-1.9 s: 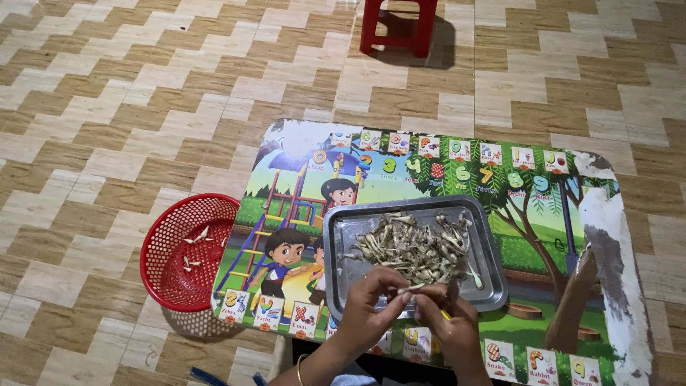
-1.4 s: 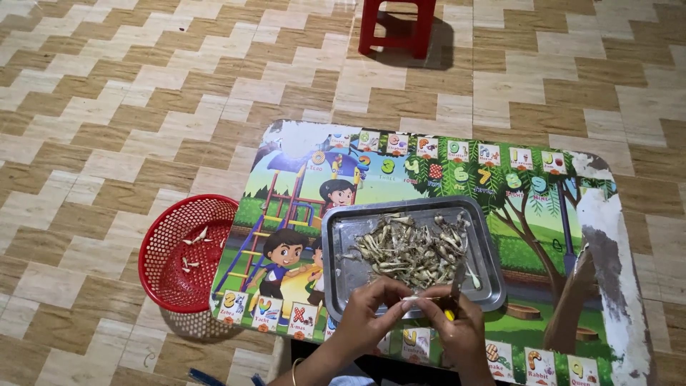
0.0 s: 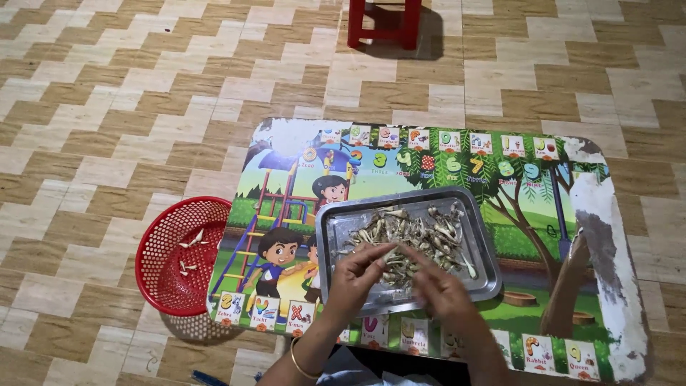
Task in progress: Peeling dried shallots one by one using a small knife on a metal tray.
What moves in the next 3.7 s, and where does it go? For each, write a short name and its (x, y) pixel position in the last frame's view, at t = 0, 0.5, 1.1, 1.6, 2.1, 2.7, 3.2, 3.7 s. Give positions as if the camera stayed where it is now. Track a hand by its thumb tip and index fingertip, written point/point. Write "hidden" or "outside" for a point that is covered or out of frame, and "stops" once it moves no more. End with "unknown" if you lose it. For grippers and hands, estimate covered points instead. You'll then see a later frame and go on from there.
small knife with yellow handle: (420, 268) (453, 279) (441, 308) (422, 351) (392, 343) (390, 344) (394, 322) (412, 318)
slender dried shallot: (388, 255) (382, 267) (373, 306) (368, 330) (361, 326) (363, 327) (169, 257) hidden
left hand: (386, 262)/(394, 245) (378, 275)/(379, 259) (369, 317)/(373, 307) (361, 345)/(361, 330) (362, 342)/(364, 326) (361, 341)/(363, 326) (163, 265)/(158, 261) (261, 287)/(277, 270)
right hand: (417, 272)/(406, 242) (455, 267)/(438, 239) (436, 292)/(421, 290) (423, 363)/(415, 322) (412, 383)/(385, 331) (418, 376)/(381, 331) (413, 356)/(391, 315) (425, 345)/(408, 298)

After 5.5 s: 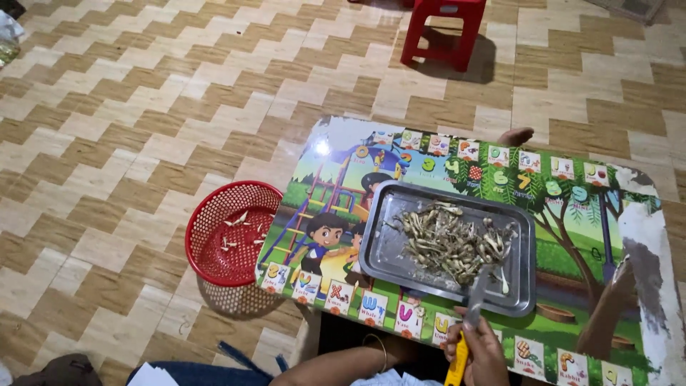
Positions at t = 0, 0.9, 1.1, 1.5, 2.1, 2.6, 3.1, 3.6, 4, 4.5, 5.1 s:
small knife with yellow handle: (467, 327) (468, 349) (479, 356) (517, 333) (510, 294) (497, 264) (452, 255) (488, 252) (494, 236) (465, 251) (491, 250)
dried shallot with plump pale bulb: (450, 208) (450, 208) (450, 208) (450, 208) (450, 208) (445, 221) (440, 235) (438, 240) (431, 241) (445, 242) (439, 246)
right hand: (467, 326)/(456, 310) (465, 356)/(451, 338) (476, 361)/(463, 341) (527, 320)/(512, 291) (506, 301)/(502, 276) (499, 268)/(488, 249) (459, 266)/(459, 233) (478, 260)/(483, 230) (491, 253)/(488, 234) (477, 254)/(470, 229) (486, 261)/(479, 251)

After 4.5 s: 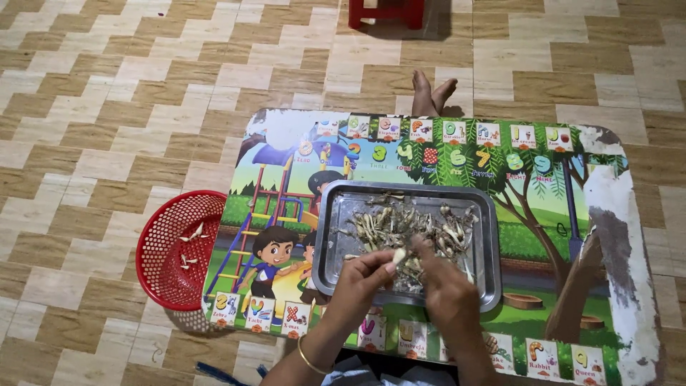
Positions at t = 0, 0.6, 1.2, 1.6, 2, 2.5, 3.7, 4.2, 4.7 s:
small knife with yellow handle: (424, 257) (449, 255) (406, 265) (412, 270) (408, 259) (421, 266) (418, 268) (420, 266) (440, 263)
dried shallot with plump pale bulb: (398, 257) (393, 260) (388, 268) (389, 262) (391, 262) (397, 260) (400, 255) (401, 259) (397, 263)
right hand: (438, 259)/(427, 233) (445, 268)/(438, 256) (419, 282)/(410, 248) (416, 285)/(413, 248) (420, 284)/(407, 255) (417, 284)/(412, 243) (418, 279)/(417, 245) (417, 277)/(411, 244) (438, 273)/(425, 246)

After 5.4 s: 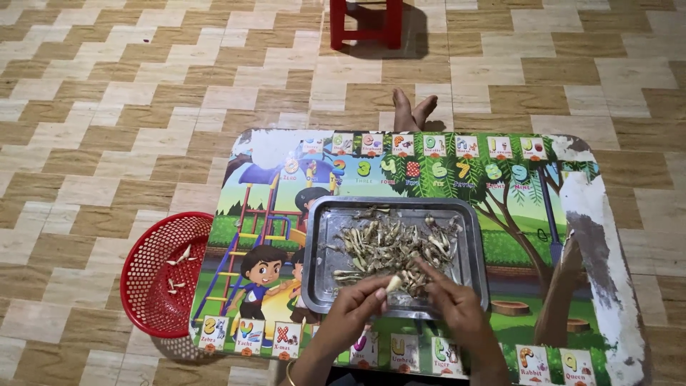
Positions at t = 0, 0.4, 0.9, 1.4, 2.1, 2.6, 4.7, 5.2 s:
small knife with yellow handle: (429, 279) (400, 282) (419, 277) (411, 289) (427, 279) (430, 282) (450, 280) (450, 280)
dried shallot with plump pale bulb: (393, 284) (386, 285) (390, 280) (389, 273) (386, 270) (389, 275) (377, 288) (377, 287)
left hand: (385, 291)/(398, 277) (381, 290)/(393, 286) (379, 289)/(392, 275) (380, 288)/(391, 283) (381, 282)/(388, 266) (381, 284)/(389, 277) (370, 301)/(378, 298) (370, 302)/(376, 300)
right hand: (427, 289)/(416, 262) (409, 298)/(399, 273) (426, 286)/(412, 260) (407, 298)/(397, 270) (424, 277)/(432, 261) (424, 291)/(415, 260) unknown

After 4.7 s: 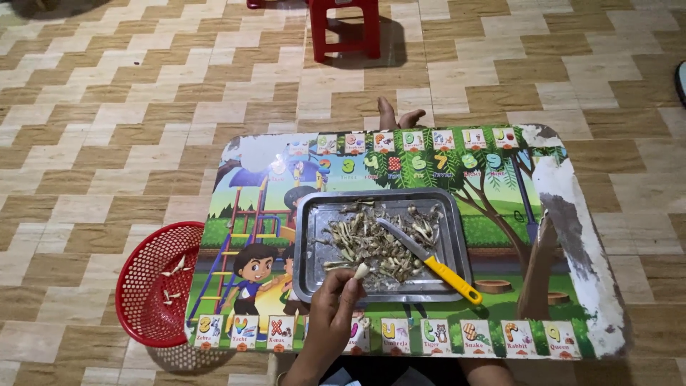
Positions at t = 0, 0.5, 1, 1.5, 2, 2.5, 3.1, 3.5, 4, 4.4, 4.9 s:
small knife with yellow handle: (430, 261) (430, 261) (430, 261) (431, 263) (423, 275) (417, 281) (388, 290) (384, 287) (395, 272) (397, 271) (402, 273)
dried shallot with plump pale bulb: (361, 271) (361, 271) (348, 268) (350, 259) (376, 267) (377, 272) (371, 270) (373, 273) stops
left hand: (355, 283)/(362, 281) (355, 285)/(361, 284) (342, 284)/(349, 277) (349, 275)/(354, 262) (373, 279)/(370, 278) (368, 287)/(376, 276) (364, 291)/(370, 270) (366, 295)/(372, 290) (366, 292)/(375, 278) stops

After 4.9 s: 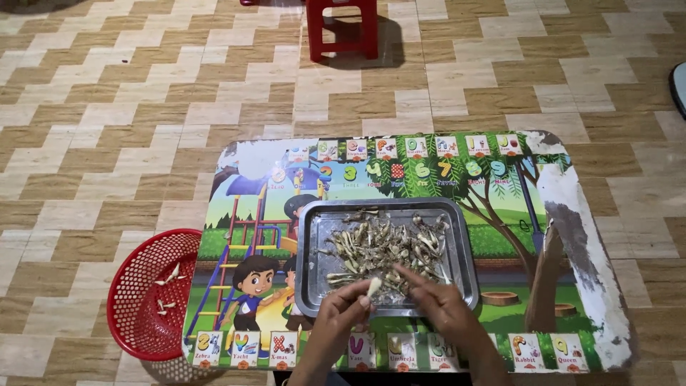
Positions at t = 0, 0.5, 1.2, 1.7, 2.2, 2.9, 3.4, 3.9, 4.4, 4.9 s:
small knife with yellow handle: (411, 285) (399, 302) (408, 297) (413, 293) (405, 295) (412, 291) (411, 295) (394, 294) (409, 294) (401, 292)
right hand: (411, 292)/(395, 267) (401, 307)/(389, 273) (408, 301)/(392, 274) (415, 298)/(395, 278) (403, 305)/(396, 269) (408, 302)/(399, 268) (409, 305)/(400, 271) (402, 311)/(390, 282) (409, 301)/(402, 267) (407, 309)/(393, 279)

